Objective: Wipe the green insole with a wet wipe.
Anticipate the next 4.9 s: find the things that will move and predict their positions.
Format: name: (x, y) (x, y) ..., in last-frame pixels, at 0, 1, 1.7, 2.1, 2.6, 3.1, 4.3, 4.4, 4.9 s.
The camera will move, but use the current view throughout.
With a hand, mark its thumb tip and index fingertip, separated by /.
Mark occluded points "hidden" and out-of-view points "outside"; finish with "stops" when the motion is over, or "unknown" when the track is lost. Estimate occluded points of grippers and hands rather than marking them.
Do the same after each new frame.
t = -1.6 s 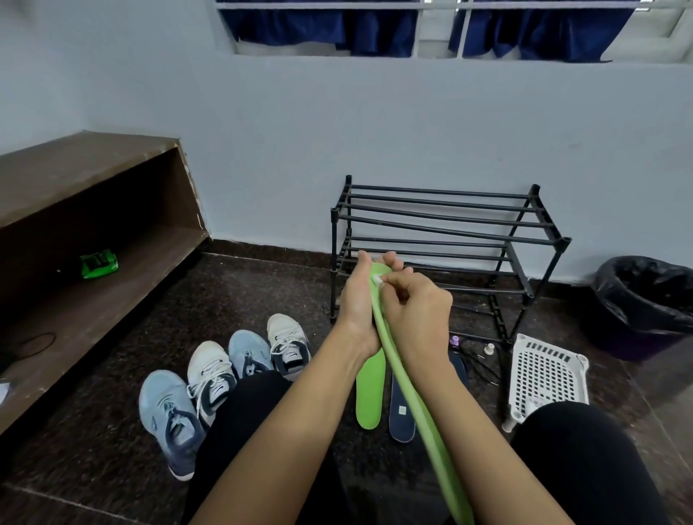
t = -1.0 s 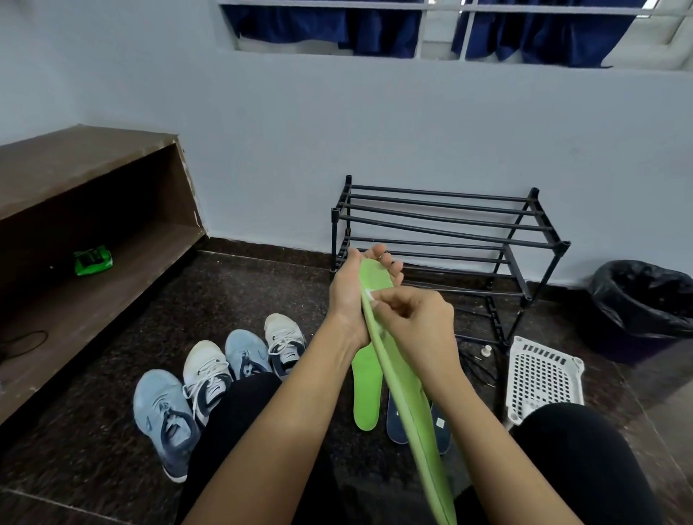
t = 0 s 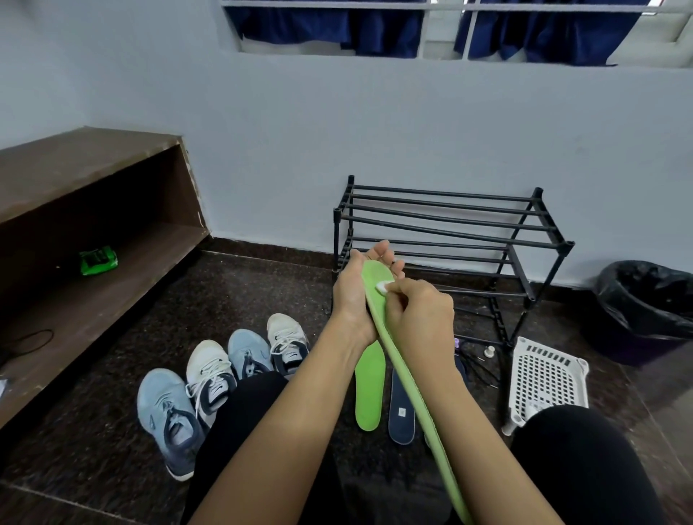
green insole: (408, 384) (400, 386) (397, 377) (409, 381) (410, 378) (414, 395) (394, 381) stops
white wet wipe: (383, 287) (369, 289) (369, 312) (378, 292) (374, 321) (369, 284) (357, 274) (359, 269) (364, 255)
left hand: (358, 251)/(391, 251) (363, 237)/(404, 249) (355, 235)/(387, 246) (369, 246)/(400, 262) (357, 242)/(384, 251) (370, 249)/(391, 258) (343, 233)/(394, 248) (344, 237)/(397, 251) (347, 240)/(391, 247)
right hand: (397, 288)/(387, 282) (373, 290)/(369, 285) (366, 303)/(364, 296) (384, 292)/(376, 289) (366, 309)/(364, 304) (371, 288)/(367, 284) (363, 280)/(357, 269) (366, 276)/(361, 265) (371, 262)/(367, 253)

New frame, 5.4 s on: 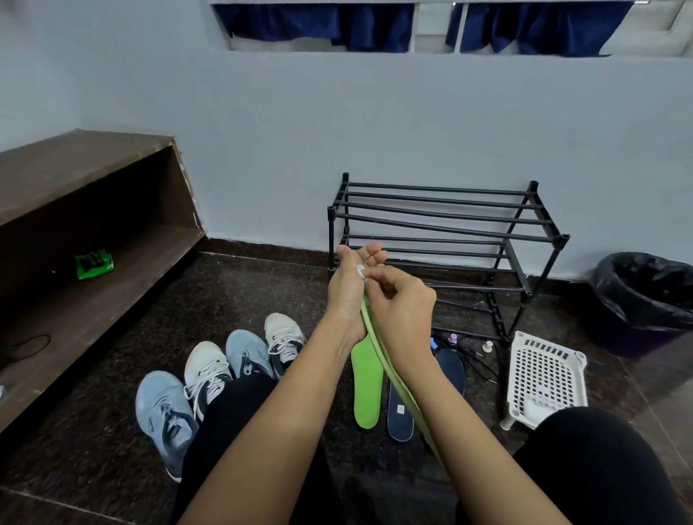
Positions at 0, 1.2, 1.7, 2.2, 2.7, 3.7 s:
green insole: (394, 377) (375, 372) (379, 380) (351, 358) (352, 356) (335, 376)
white wet wipe: (361, 271) (352, 336) (344, 301) (336, 365) (356, 345) (340, 367)
left hand: (343, 243)/(383, 251) (334, 244)/(363, 247) (339, 248)/(366, 255) (317, 241)/(339, 249) (314, 254)/(338, 265) (304, 320)/(311, 318)
right hand: (369, 281)/(360, 271) (350, 329)/(347, 324) (347, 304)/(342, 299) (342, 360)/(337, 362) (348, 336)/(351, 338) (338, 362)/(341, 368)

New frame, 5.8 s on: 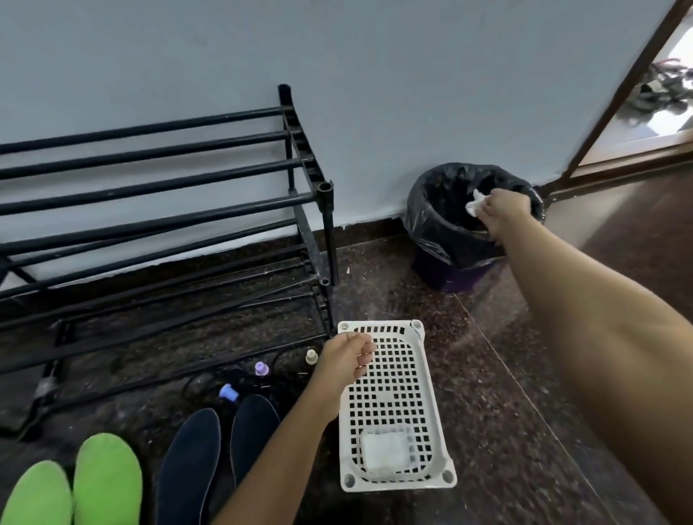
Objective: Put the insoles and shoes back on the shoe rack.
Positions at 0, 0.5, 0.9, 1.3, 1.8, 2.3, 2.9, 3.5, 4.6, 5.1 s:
green insole: (33, 514) (33, 514) (33, 514) (33, 514) (33, 514) (33, 514) (33, 514) (33, 514) (33, 514) outside
green insole: (107, 502) (107, 502) (107, 502) (107, 502) (107, 502) (107, 502) (107, 502) (107, 502) (107, 502) outside
navy insole: (186, 476) (186, 476) (186, 476) (190, 508) (207, 506) (178, 423) (202, 283) (206, 259) (186, 266) (186, 266)
navy insole: (253, 444) (253, 444) (253, 444) (261, 490) (254, 494) (233, 431) (250, 265) (256, 251) (249, 249) (249, 249)
left hand: (362, 338)/(373, 341) (326, 350)/(337, 350) (237, 439)/(245, 441) outside/(168, 521) outside/(185, 519) (147, 473)/(156, 443) (179, 300)/(187, 283) (193, 267)/(188, 262) outside outside
right hand: (487, 195)/(487, 188) (416, 246)/(417, 237) (274, 439)/(272, 436) (270, 523)/(280, 513) (267, 524)/(258, 513) (247, 469)/(232, 457) (270, 280)/(258, 269) (271, 258)/(273, 249) outside/(135, 516) outside

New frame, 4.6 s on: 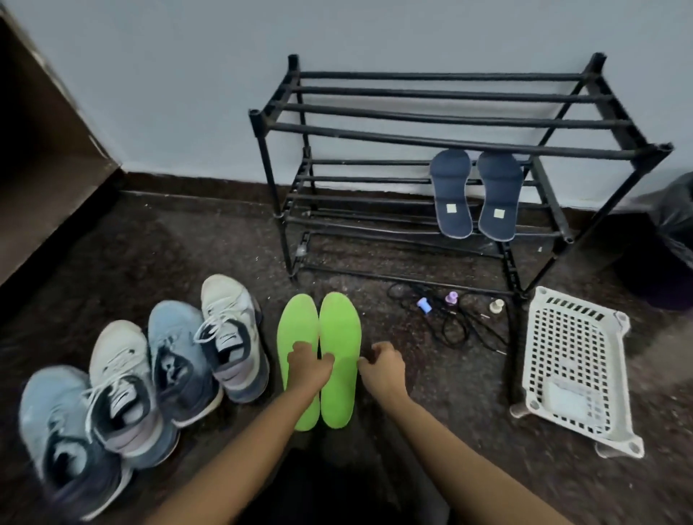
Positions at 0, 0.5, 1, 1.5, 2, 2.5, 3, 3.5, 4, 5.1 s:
green insole: (298, 355) (301, 360) (310, 336) (308, 228) (328, 180) (321, 185) stops
green insole: (340, 357) (339, 357) (346, 341) (357, 229) (363, 186) stops
white sneaker: (129, 394) (129, 394) (129, 394) (129, 394) (129, 394) (129, 394) (129, 394) (129, 394) (138, 391) (156, 211)
white sneaker: (233, 338) (233, 338) (233, 338) (233, 338) (233, 338) (233, 338) (233, 338) (235, 335) (245, 337) (251, 210)
left hand: (330, 354)/(308, 348) (307, 427)/(298, 426) (306, 406)/(304, 387) (310, 299)/(309, 284) (319, 219)/(319, 210) (316, 221)/(316, 221) (246, 253)/(245, 261) (152, 377)/(135, 378) (127, 441)/(129, 412) (124, 228)/(110, 207)
right hand: (362, 359)/(374, 348) (339, 419)/(354, 413) (354, 403)/(352, 391) (359, 296)/(359, 288) (367, 222)/(369, 219) (366, 228)/(369, 228) (287, 248)/(288, 245) (191, 354)/(203, 324) (223, 381)/(222, 360) (189, 200)/(192, 214)

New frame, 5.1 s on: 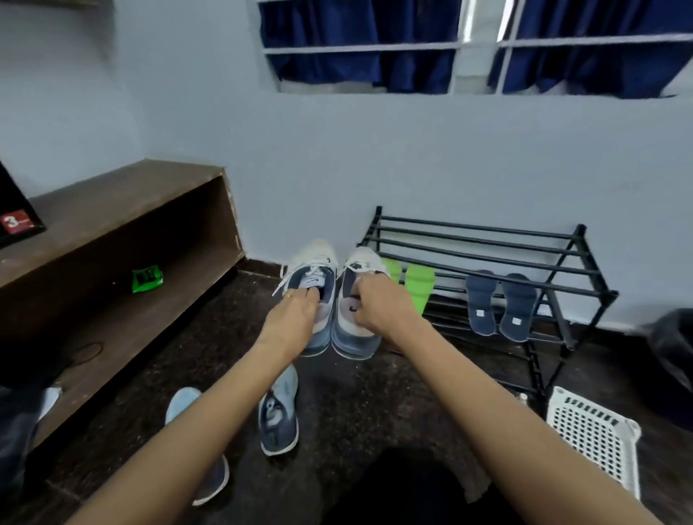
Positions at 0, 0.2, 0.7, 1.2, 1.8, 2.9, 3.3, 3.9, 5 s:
white sneaker: (309, 297) (358, 267) (479, 239) (512, 243) (517, 245) hidden hidden hidden (513, 244)
white sneaker: (360, 302) (414, 276) (539, 251) (563, 249) (564, 248) hidden hidden hidden (564, 253)
light blue sneaker: (196, 444) (196, 444) (196, 444) (196, 444) (196, 444) (196, 444) (195, 437) (222, 443) (362, 236)
light blue sneaker: (278, 411) (278, 411) (278, 411) (278, 411) (278, 411) (278, 411) (276, 398) (273, 428) (408, 242)
left hand: (320, 306)/(313, 296) (365, 274)/(363, 262) (488, 237)/(488, 230) (519, 239)/(521, 237) (500, 255)/(504, 227) (223, 428)/(212, 408) (213, 480)/(204, 459) (241, 461)/(240, 454) (360, 250)/(364, 238)
right hand: (359, 300)/(367, 306) (417, 267)/(427, 277) (549, 236)/(540, 239) (566, 239)/(573, 246) (558, 240)/(553, 234) (265, 421)/(271, 400) (280, 454)/(268, 417) (283, 439)/(283, 430) (393, 247)/(398, 234)

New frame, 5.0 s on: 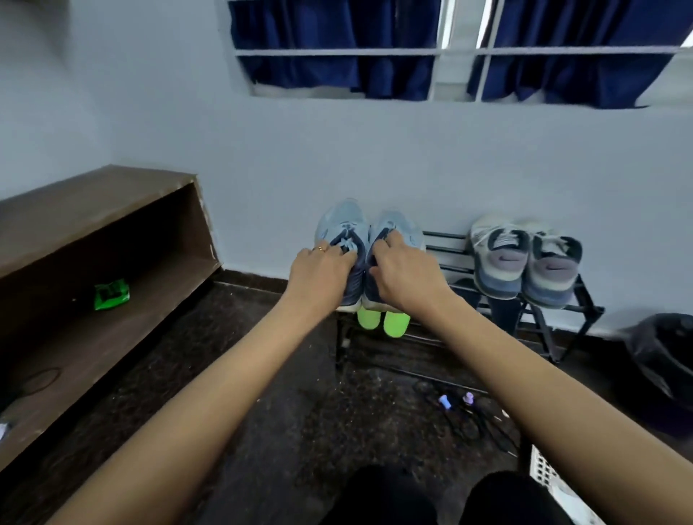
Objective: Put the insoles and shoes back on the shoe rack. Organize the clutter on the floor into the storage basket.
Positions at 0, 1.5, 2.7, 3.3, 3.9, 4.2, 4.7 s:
light blue sneaker: (342, 251) (381, 239) stops
light blue sneaker: (392, 258) (422, 246) stops
black shoelace: (471, 422) hidden (473, 415) (454, 354) (435, 326) (434, 348) (408, 353)
left hand: (340, 269)/(345, 255) (413, 319)/(417, 302) (412, 400)/(417, 390) (456, 343)/(444, 320) (434, 329)/(444, 340) (434, 313)/(449, 328) (362, 293)/(375, 294)
right hand: (376, 266)/(381, 251) (436, 337)/(435, 326) (461, 432)/(457, 434) (471, 318)/(460, 303) (473, 292)/(471, 259) (436, 353)/(436, 350) (405, 371)/(400, 377)

